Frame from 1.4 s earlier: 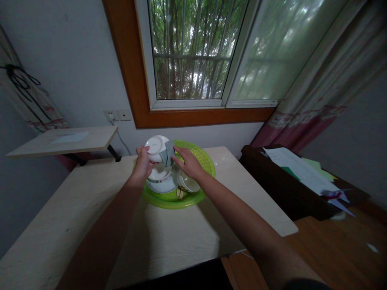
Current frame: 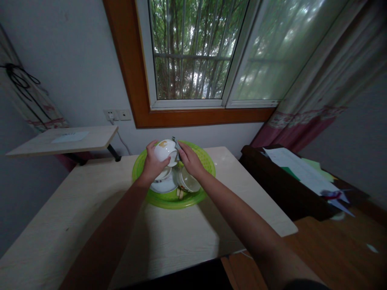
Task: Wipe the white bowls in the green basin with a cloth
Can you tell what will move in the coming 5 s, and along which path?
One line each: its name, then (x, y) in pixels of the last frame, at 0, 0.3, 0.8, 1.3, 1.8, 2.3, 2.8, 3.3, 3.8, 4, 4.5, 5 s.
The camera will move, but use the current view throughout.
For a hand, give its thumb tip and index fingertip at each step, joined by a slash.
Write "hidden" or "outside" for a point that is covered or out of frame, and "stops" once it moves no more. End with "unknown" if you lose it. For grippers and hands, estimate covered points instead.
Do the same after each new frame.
white bowl with flower print: (166, 153) (163, 151) (164, 155) (161, 150) (159, 148) (167, 153) (168, 156) (170, 154) (176, 153) (176, 154) (174, 159) (179, 159)
grey-blue cloth: (177, 148) (177, 151) (169, 151) (177, 150) (184, 155) (181, 166) (185, 163) (187, 162) hidden hidden hidden (183, 156)
left hand: (169, 158)/(156, 142) (166, 156)/(153, 141) (171, 162)/(161, 143) (160, 150)/(146, 140) (154, 148)/(142, 141) (158, 150)/(153, 142) (161, 148)/(160, 144) (158, 147)/(162, 146) (154, 161)/(159, 153) (154, 165)/(158, 156) (156, 168)/(157, 162) (156, 170)/(158, 169)
right hand: (180, 151)/(176, 142) (179, 151)/(175, 143) (173, 160)/(165, 151) (177, 156)/(173, 145) (190, 151)/(184, 151) (182, 149)/(180, 153) (181, 151)/(182, 155) (180, 152)/(181, 154) (180, 154)/(180, 155) (179, 158)/(180, 156) (180, 162)/(181, 160) (179, 156)/(181, 158)

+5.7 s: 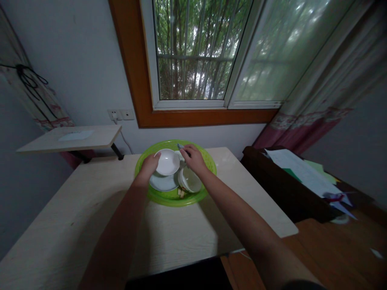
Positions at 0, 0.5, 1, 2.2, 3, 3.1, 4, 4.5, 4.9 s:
white bowl with patterned band: (167, 162) (167, 155) hidden (166, 154) (167, 157) (168, 157) (168, 157) (167, 152) (164, 143)
grey-blue cloth: (181, 148) (164, 157) (164, 161) (166, 158) (170, 155) (170, 156) (168, 156) (171, 155) (167, 154)
left hand: (161, 154)/(162, 158) (161, 150)/(166, 150) unknown
right hand: (181, 150)/(179, 151) (168, 168)/(163, 154) (168, 169)/(168, 165) (166, 170)/(170, 166) (164, 171)/(170, 159) (164, 171)/(171, 162) (166, 173)/(164, 157) (173, 172)/(169, 161) (173, 170)/(167, 160)

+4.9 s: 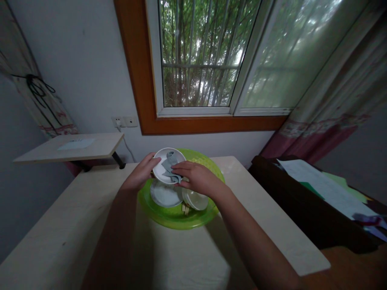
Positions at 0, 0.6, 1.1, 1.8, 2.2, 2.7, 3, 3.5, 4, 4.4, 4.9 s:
grey-blue cloth: (171, 166) (170, 165) (170, 170) (165, 170) (166, 175) (161, 175) (170, 169) (169, 170) (185, 163) (175, 167) (173, 171)
right hand: (177, 184)/(171, 173) (180, 180)/(171, 172) (178, 182)/(169, 178) (164, 195)/(162, 170) (162, 196)/(163, 184) (159, 194)/(156, 176) (171, 188)/(167, 174) (170, 187)/(165, 175) (188, 159)/(188, 160) (183, 165)/(184, 157) (182, 177)/(176, 173)

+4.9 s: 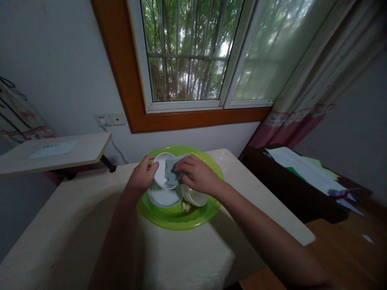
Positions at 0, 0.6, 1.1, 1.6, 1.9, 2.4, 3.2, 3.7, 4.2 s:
white bowl with patterned band: (166, 170) (165, 170) (167, 171) (166, 167) (168, 168) (167, 168) (167, 164) (162, 179) (163, 165)
grey-blue cloth: (172, 170) (174, 169) (170, 175) (158, 178) (163, 169) (167, 173) (166, 171) (168, 177) (160, 170)
left hand: (157, 162)/(157, 160) (157, 162)/(156, 161) (158, 162)/(159, 162) (154, 160)/(157, 162) (157, 162)/(160, 163) (157, 160)/(159, 157) (155, 161)/(157, 156) (160, 165)/(162, 163) (154, 153)/(156, 149)
right hand: (182, 175)/(175, 172) (184, 170)/(182, 171) (173, 180)/(172, 179) (157, 205)/(155, 188) (159, 205)/(156, 174) (162, 198)/(170, 187) (171, 185)/(171, 182) (178, 185)/(177, 187) (163, 191)/(159, 179)

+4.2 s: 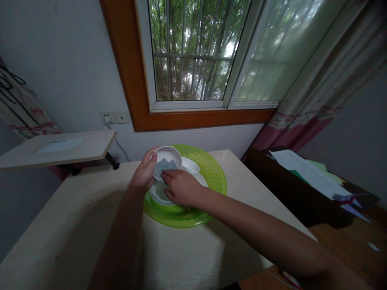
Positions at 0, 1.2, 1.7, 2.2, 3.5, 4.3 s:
right hand: (165, 189)/(161, 177) (173, 180)/(173, 179) (159, 189)/(156, 175) unknown

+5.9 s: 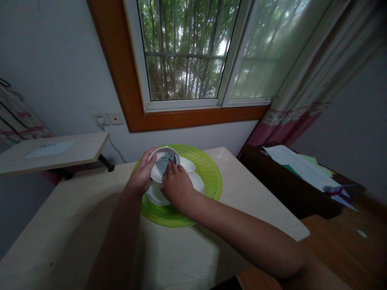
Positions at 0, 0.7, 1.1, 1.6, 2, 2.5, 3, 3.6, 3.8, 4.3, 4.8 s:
grey-blue cloth: (166, 163) (159, 158) (157, 162) (158, 162) (164, 158) (163, 165) (156, 160) (157, 167) (158, 170) (169, 158) (161, 165)
right hand: (163, 185)/(166, 169) (153, 194)/(149, 165) (157, 192)/(149, 168) (155, 191)/(149, 163) (155, 187)/(156, 160) (163, 186)/(162, 173) (153, 200)/(148, 165) (152, 196)/(147, 176) (157, 197)/(159, 182) (172, 174)/(167, 166) (161, 190)/(154, 174)

